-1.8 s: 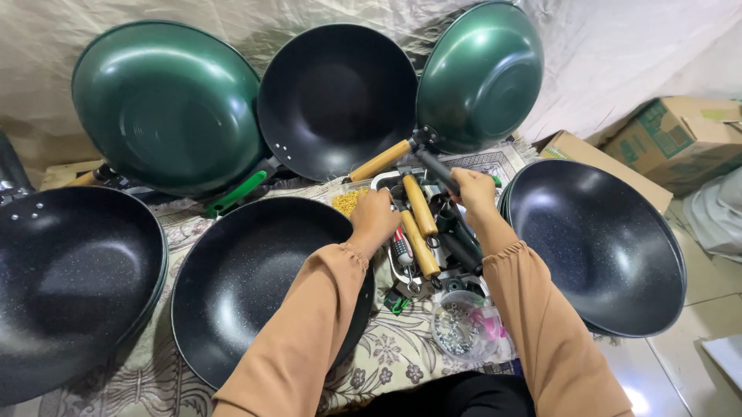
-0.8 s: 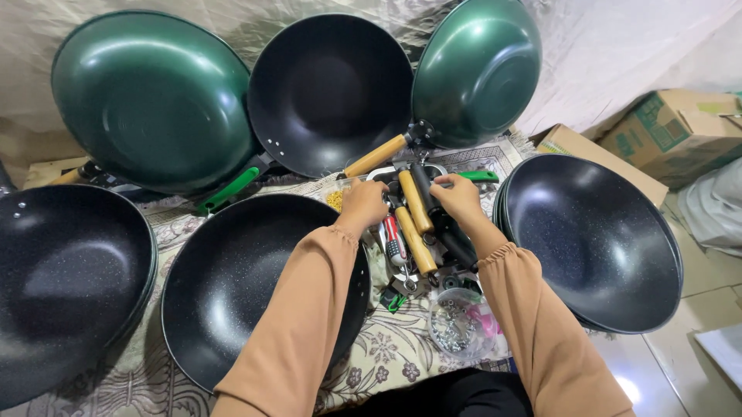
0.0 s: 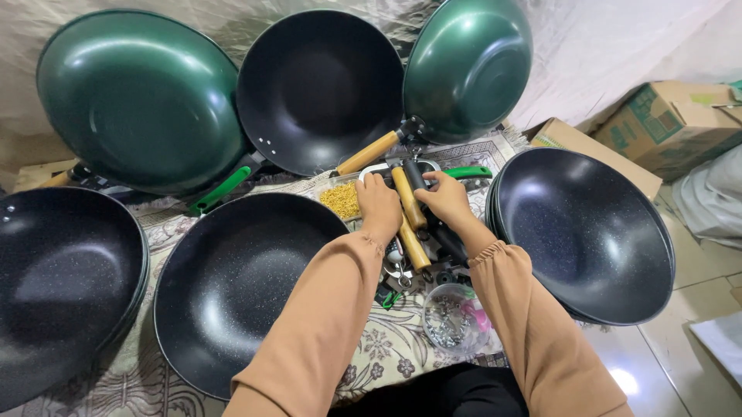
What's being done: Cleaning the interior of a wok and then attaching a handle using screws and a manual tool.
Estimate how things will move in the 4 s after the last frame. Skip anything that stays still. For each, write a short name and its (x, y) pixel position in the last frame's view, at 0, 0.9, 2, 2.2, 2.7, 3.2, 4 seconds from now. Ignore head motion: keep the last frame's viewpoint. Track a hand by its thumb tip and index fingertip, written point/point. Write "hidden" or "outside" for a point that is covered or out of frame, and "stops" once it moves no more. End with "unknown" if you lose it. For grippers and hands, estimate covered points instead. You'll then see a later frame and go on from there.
metal handle bracket: hidden hidden (347, 254) (341, 250) (313, 241) (324, 244) (349, 251)
black pan handle: (416, 181) (419, 178) (397, 201) stops
left hand: (388, 196)/(386, 196) (400, 190)/(386, 188) (325, 240)/(320, 235) (341, 262)/(335, 252) (319, 254)/(341, 249) (319, 248)/(343, 231) (351, 266)/(342, 263)
right hand: (416, 193)/(423, 178) (417, 193)/(426, 176) (347, 262)/(352, 256) (340, 257)/(345, 250) (323, 268)/(328, 237) (329, 271)/(330, 269) (346, 264)/(348, 259)

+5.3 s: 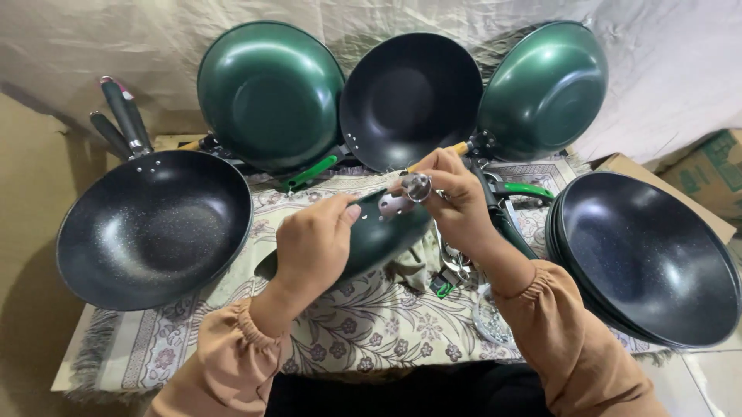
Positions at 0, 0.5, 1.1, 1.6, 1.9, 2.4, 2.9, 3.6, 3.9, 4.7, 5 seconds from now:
green wok with black speckled interior and no handle: (362, 237) (358, 252) (358, 254) (358, 255) (361, 254) stops
metal handle bracket: (406, 195) (385, 204) (381, 207) (380, 208) (380, 209) (377, 210) (380, 214) stops
left hand: (355, 206)/(355, 205) (353, 197)/(362, 201) (353, 198)/(367, 206) (366, 217)/(367, 219) (368, 222)/(364, 221) (366, 224)/(364, 222) (366, 228)/(363, 224) (360, 219)/(367, 224) (363, 217)/(369, 219) (365, 221)/(368, 218) (363, 224)/(366, 218)
right hand: (407, 188)/(398, 188) (387, 197)/(382, 201) (379, 204)/(386, 194) (377, 204)/(386, 198) (381, 207)/(385, 196) (396, 224)/(389, 191) (395, 228)/(394, 196) (395, 231)/(395, 202) stops

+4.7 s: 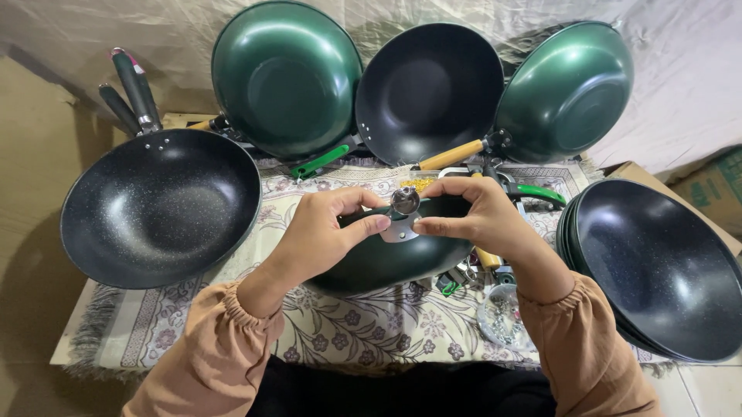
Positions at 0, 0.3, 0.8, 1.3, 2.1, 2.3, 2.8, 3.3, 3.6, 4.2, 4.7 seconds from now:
left hand: (387, 216)/(390, 213) (385, 218)/(388, 213) (390, 226)/(384, 219) (387, 227)/(380, 221) (386, 231)/(383, 223) (383, 246)/(385, 223) (387, 234)/(385, 220) stops
right hand: (417, 227)/(419, 201) (416, 228)/(417, 202) (414, 233)/(414, 203) (414, 233)/(414, 203) (404, 230)/(412, 221) (402, 232)/(413, 222) (401, 233)/(412, 221) (413, 234)/(423, 210) (476, 229)/(485, 212) (502, 312)/(507, 310) (487, 320)/(490, 313)

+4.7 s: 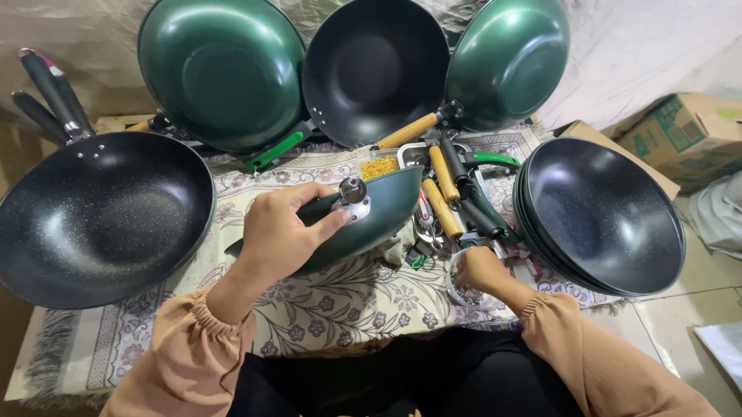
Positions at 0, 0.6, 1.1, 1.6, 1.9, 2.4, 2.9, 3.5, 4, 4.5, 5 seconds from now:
green wok with black speckled interior and no handle: (341, 224) (337, 224) (336, 223) (333, 224) (332, 227) (329, 234) (328, 233) (328, 234) (330, 234) (328, 231) (323, 241)
metal handle bracket: (352, 199) (350, 197) (350, 195) (349, 195) (348, 198) (351, 209) (351, 214) (353, 215) (353, 215) (350, 209) (345, 214)
left hand: (342, 211)/(338, 205) (340, 211)/(335, 202) (337, 208)/(333, 202) (337, 209)/(332, 206) (338, 212)/(332, 206) (336, 221)/(332, 213) (336, 222)/(333, 217) (337, 222)/(334, 217) (337, 224)/(334, 217) (335, 219)/(330, 216) (335, 224)/(328, 220)
right hand: (457, 285)/(460, 278) (460, 285)/(461, 277) (463, 279)/(468, 274) (472, 266)/(475, 264) (454, 251)/(452, 250) (364, 176)/(355, 163) (348, 219)/(336, 216) (354, 226)/(344, 222) (347, 228)/(331, 231) (366, 215)/(303, 191) (348, 218)/(305, 191)

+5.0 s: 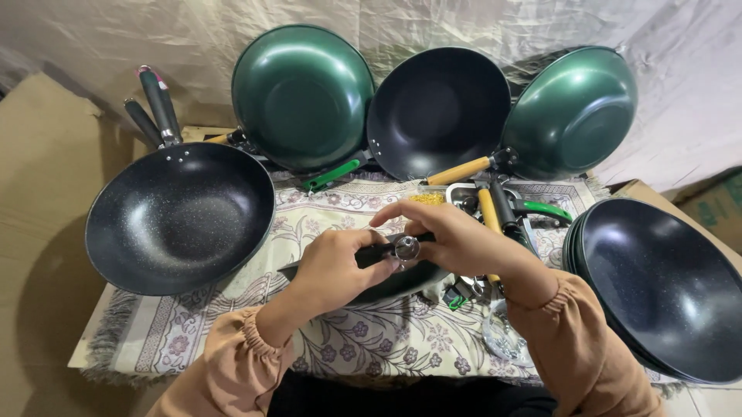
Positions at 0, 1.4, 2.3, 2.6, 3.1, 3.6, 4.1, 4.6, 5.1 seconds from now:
green wok with black speckled interior and no handle: (380, 272) (398, 260) (399, 261) (397, 260) (395, 254) (386, 249) stops
metal handle bracket: (405, 250) (397, 247) (398, 249) (401, 250) (400, 246) (387, 231) stops
left hand: (394, 258)/(386, 252) (395, 259)/(388, 260) (396, 260)/(386, 261) (397, 257)/(386, 263) (395, 256)/(391, 257) (385, 243)/(380, 254) (387, 240)/(379, 253) stops
right hand: (407, 255)/(372, 223) (503, 304)/(506, 302) (498, 323)/(504, 324) (499, 321)/(504, 323) (481, 301)/(483, 303) (403, 246)/(400, 251) (399, 253)/(394, 254) (398, 248)/(400, 248) (397, 254)/(395, 253)

